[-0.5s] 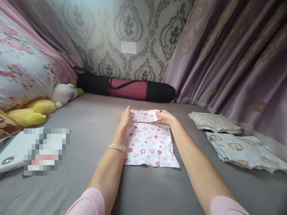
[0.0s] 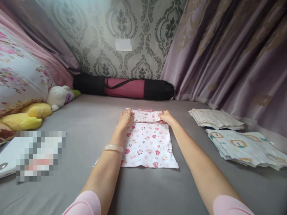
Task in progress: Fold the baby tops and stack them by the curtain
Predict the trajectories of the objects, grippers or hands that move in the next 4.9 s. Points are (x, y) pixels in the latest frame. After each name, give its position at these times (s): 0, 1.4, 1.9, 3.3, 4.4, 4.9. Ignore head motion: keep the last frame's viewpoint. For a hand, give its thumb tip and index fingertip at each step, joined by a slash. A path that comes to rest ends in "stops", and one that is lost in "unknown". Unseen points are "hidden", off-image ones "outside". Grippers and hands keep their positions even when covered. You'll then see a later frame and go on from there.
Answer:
white baby top with pink print: (146, 138) (144, 140) (144, 140) (146, 139) (141, 139) (140, 139)
left hand: (132, 114)/(132, 109) (136, 115)/(134, 112) (135, 115)/(134, 112) (133, 112)/(132, 110) (123, 109)/(121, 107) (124, 110)/(121, 108)
right hand: (157, 116)/(158, 116) (142, 120)/(144, 114) (154, 119)/(157, 115) (155, 112)/(158, 109) (145, 113)/(148, 110) (136, 114)/(139, 110)

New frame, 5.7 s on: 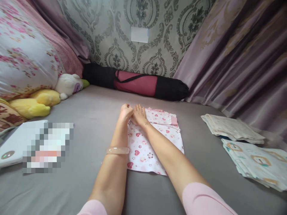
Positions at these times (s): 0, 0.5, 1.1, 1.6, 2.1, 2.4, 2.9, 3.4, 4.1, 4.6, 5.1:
white baby top with pink print: (151, 140) (153, 140) (152, 141) (157, 142) (161, 148) (159, 146) (157, 144) (156, 143) (162, 153) (169, 171) (157, 143)
left hand: (131, 108)/(129, 106) (136, 110)/(137, 107) (142, 114)/(138, 111) (142, 114)/(139, 111) (138, 112)/(131, 109) (125, 134)/(119, 129) (125, 160)/(123, 145) (117, 156)/(119, 148) (109, 173)/(120, 162) (106, 199)/(112, 189) (131, 125)/(129, 129)
right hand: (132, 111)/(136, 106) (148, 114)/(151, 108) (165, 118)/(168, 114) (168, 154)/(165, 139) (193, 206)/(179, 180) (190, 180)/(183, 172) (195, 178)/(182, 169) (196, 172)/(184, 164) (216, 189)/(200, 181) (233, 214)/(218, 203) (192, 135)/(187, 136)

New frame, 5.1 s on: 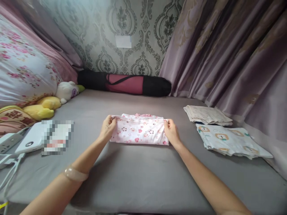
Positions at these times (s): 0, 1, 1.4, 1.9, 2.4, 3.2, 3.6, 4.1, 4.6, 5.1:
left hand: (117, 117)/(116, 121) (119, 115)/(117, 120) (120, 133)/(116, 135) (119, 134)/(113, 137) (133, 131)/(135, 131) (128, 117)/(126, 115) (121, 117)/(119, 119) (117, 116)/(118, 117) (120, 115)/(117, 114) (117, 117)/(117, 112)
right hand: (165, 121)/(164, 122) (165, 118)/(164, 125) (165, 134)/(168, 140) (164, 138)/(168, 142) (162, 124)/(163, 127) (163, 122)/(163, 123) (161, 120)/(161, 121) (162, 117)/(163, 118) (163, 120)/(164, 118) (164, 121)/(163, 120)

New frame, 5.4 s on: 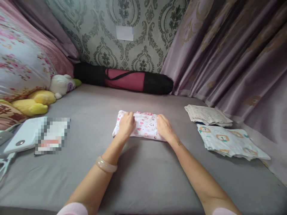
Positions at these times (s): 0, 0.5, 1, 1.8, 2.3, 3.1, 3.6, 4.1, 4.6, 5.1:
left hand: (131, 118)/(133, 116) (133, 121)/(130, 116) (134, 121)/(129, 115) (132, 120)/(124, 115) (129, 118)/(124, 114) (135, 121)/(132, 115) (127, 118)/(129, 115) (116, 113)/(118, 109) (111, 111)/(112, 108) (110, 110)/(111, 108)
right hand: (158, 121)/(155, 117) (136, 124)/(135, 117) (140, 126)/(141, 118) (157, 123)/(158, 117) (157, 122)/(161, 115) (145, 123)/(146, 116) (135, 122)/(137, 115) (126, 121)/(128, 114) (120, 120)/(123, 113) (112, 124)/(114, 116)

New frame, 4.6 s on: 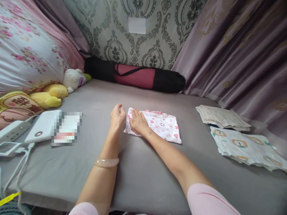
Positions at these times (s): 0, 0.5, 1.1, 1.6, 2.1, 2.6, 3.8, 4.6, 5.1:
white baby top with pink print: (152, 126) (153, 126) (153, 126) (151, 125) (150, 125) (152, 126) (159, 125) (153, 129) (152, 129)
left hand: (122, 108)/(122, 105) (121, 108)/(121, 105) (132, 111)/(133, 108) (141, 120)/(143, 118) (142, 120)/(144, 119) (138, 114)/(139, 112) (140, 114)/(137, 114) (132, 118)/(131, 117) (143, 120)/(148, 120)
right hand: (130, 118)/(133, 110) (122, 122)/(124, 113) (136, 119)/(139, 111) (154, 123)/(158, 116) (163, 123)/(167, 117) (171, 118)/(170, 114) (186, 121)/(184, 122) (181, 132)/(174, 128) (152, 126)/(151, 117)

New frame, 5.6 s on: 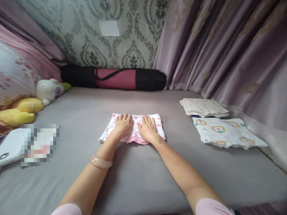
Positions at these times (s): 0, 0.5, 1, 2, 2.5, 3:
left hand: (132, 121)/(131, 117) (122, 122)/(120, 117) (114, 123)/(115, 117) (106, 121)/(109, 118) (105, 121)/(108, 118) (103, 122)/(108, 118)
right hand: (139, 123)/(143, 116) (150, 122)/(155, 116) (148, 124)/(150, 117) (128, 125)/(132, 118) (120, 123)/(124, 116) (109, 124)/(114, 115)

